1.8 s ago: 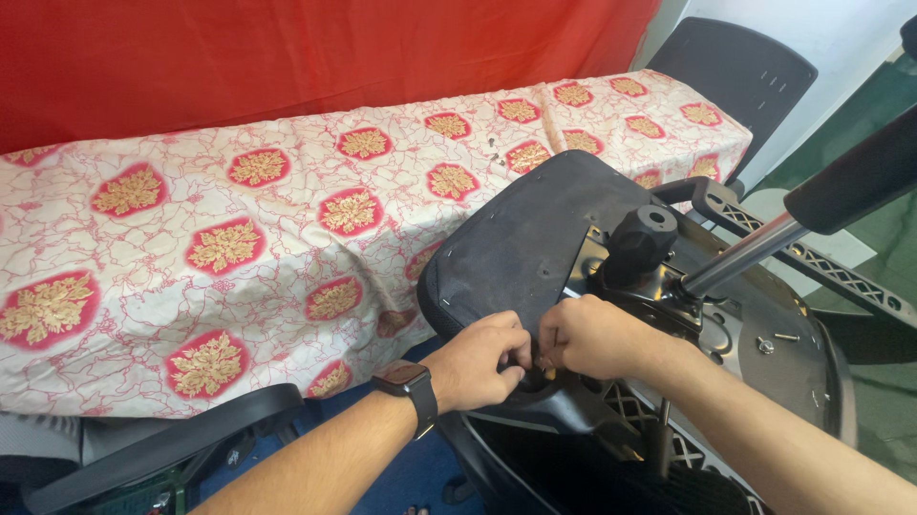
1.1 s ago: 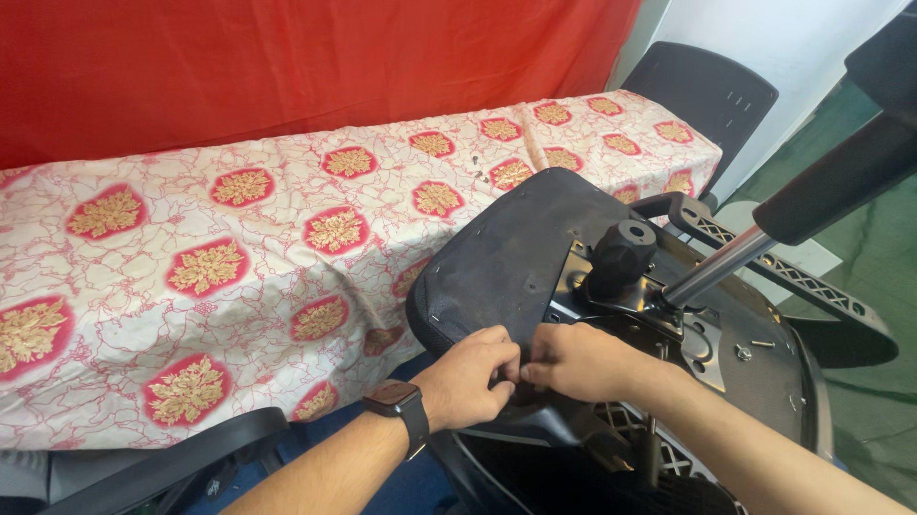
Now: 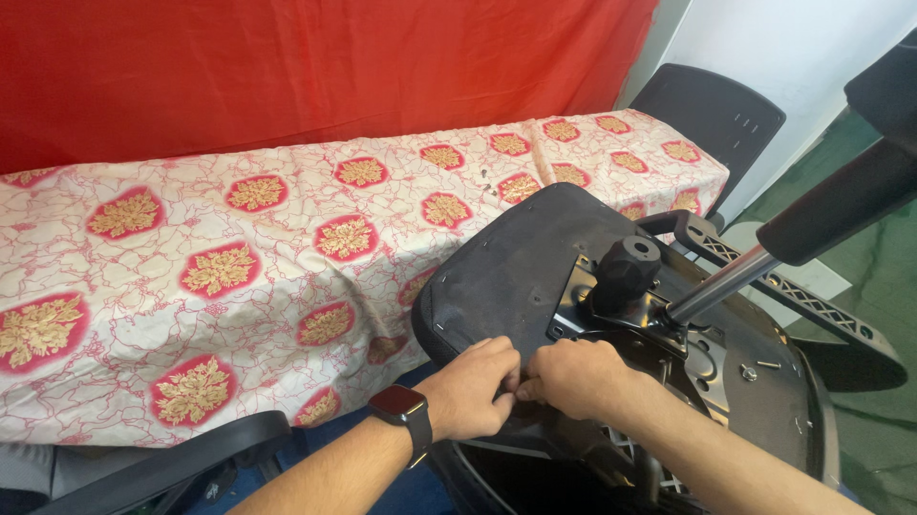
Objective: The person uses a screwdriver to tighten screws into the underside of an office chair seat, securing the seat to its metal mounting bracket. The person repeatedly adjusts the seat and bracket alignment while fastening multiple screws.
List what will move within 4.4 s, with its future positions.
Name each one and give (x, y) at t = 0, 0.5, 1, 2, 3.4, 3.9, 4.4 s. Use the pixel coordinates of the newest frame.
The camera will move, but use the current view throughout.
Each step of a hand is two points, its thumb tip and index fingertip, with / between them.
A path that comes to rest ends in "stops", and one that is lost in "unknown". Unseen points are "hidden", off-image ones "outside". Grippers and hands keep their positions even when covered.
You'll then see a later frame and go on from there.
right hand: (523, 395)/(547, 395) (538, 389)/(537, 386) (525, 391)/(537, 390) (534, 378)/(551, 391) (539, 392)/(547, 394) (542, 398)/(549, 402) (534, 393)/(551, 405)

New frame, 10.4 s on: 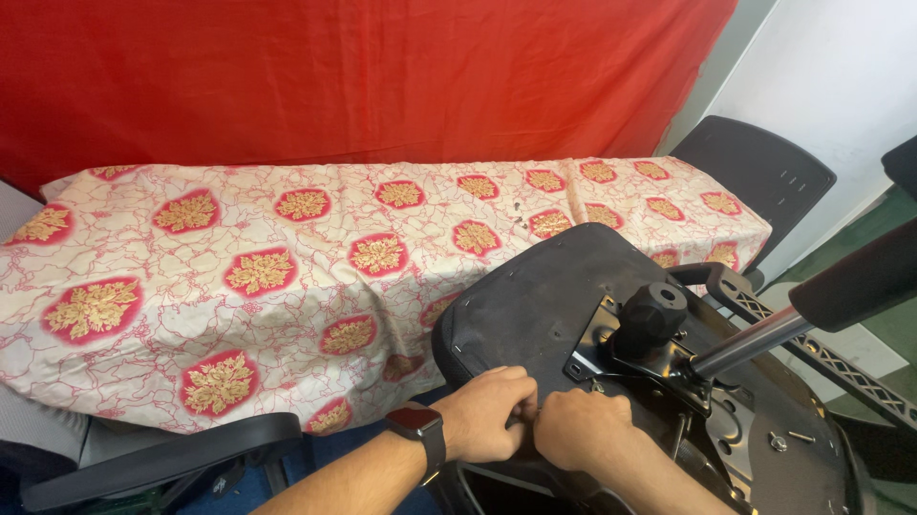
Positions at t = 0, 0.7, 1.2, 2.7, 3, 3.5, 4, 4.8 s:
right hand: (553, 428)/(566, 439) (552, 428)/(556, 428) (550, 424)/(561, 417) (557, 427)/(567, 442) (543, 424)/(558, 426) (540, 418)/(562, 424) (528, 406)/(558, 430) (534, 431)/(556, 431)

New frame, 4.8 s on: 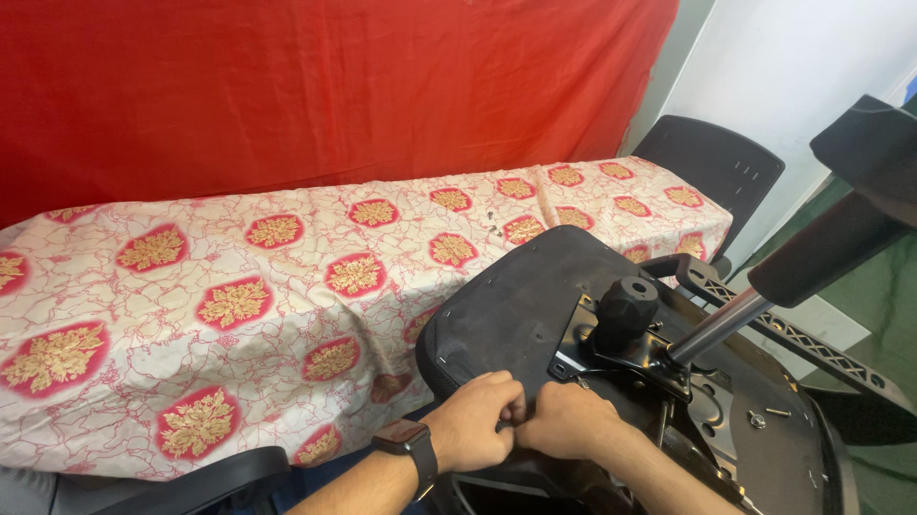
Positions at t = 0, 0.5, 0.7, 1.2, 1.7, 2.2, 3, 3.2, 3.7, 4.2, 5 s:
silver screw: hidden hidden hidden (558, 397) (556, 405) (545, 413) (537, 412) (540, 415) (539, 422) hidden hidden
right hand: (526, 436)/(547, 435) (540, 412)/(559, 412) (562, 404)/(575, 404) (574, 395)/(574, 397) (567, 407)/(569, 401) (545, 412)/(546, 409) (539, 418)/(540, 410) (543, 417)/(545, 416) (549, 415)/(546, 415) (542, 429)/(538, 422) (544, 427)/(534, 421)

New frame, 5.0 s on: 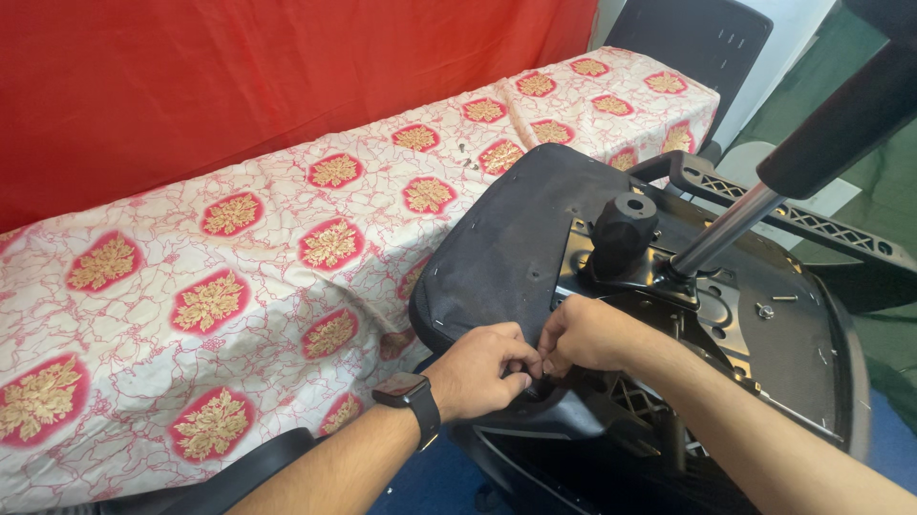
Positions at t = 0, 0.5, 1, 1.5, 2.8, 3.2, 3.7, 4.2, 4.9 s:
black-handled screwdriver: (757, 392) (757, 392) (757, 392) (757, 392) hidden (717, 353) (866, 291) (756, 312) (649, 329)
left hand: (524, 382)/(535, 377) (524, 380)/(536, 375) (519, 376)/(531, 375) (518, 374)/(527, 374) (550, 374)/(535, 363) (541, 371)/(543, 358) (546, 372)/(540, 357) (542, 374)/(548, 359) (539, 373)/(541, 360)
right hand: (557, 369)/(547, 364) (558, 374)/(554, 366) (545, 368)/(554, 369) (555, 369)/(555, 364) (697, 360)/(709, 346) (721, 385)/(716, 335) (787, 306)/(851, 231) (693, 315)/(729, 229) (614, 336)/(612, 263)

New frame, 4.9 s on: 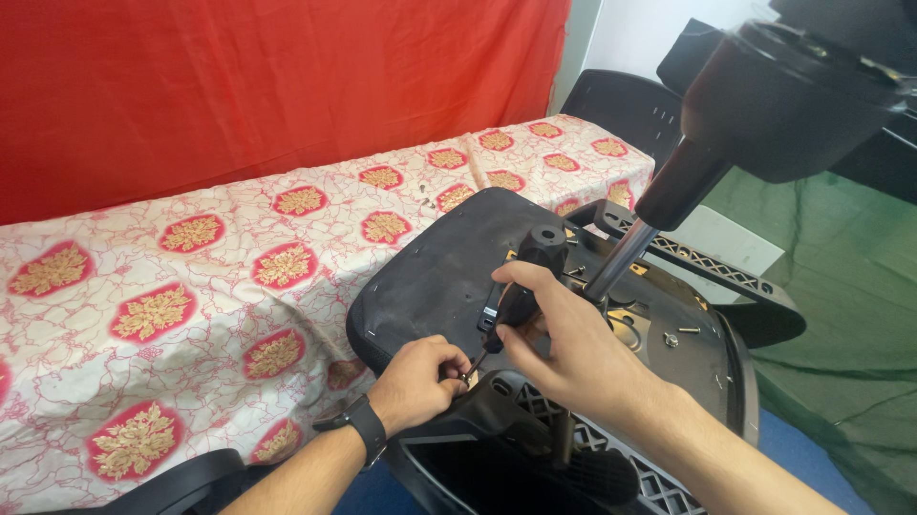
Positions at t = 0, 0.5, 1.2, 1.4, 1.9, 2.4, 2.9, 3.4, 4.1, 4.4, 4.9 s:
right hand: (503, 337)/(501, 274) (483, 313)/(502, 270) (482, 306)/(487, 273) (499, 310)/(495, 267) (493, 303)/(510, 275) (499, 303)/(508, 274) (504, 299)/(502, 273) (505, 301)/(504, 275) (495, 316)/(501, 278) (505, 314)/(510, 285) (512, 308)/(506, 281)

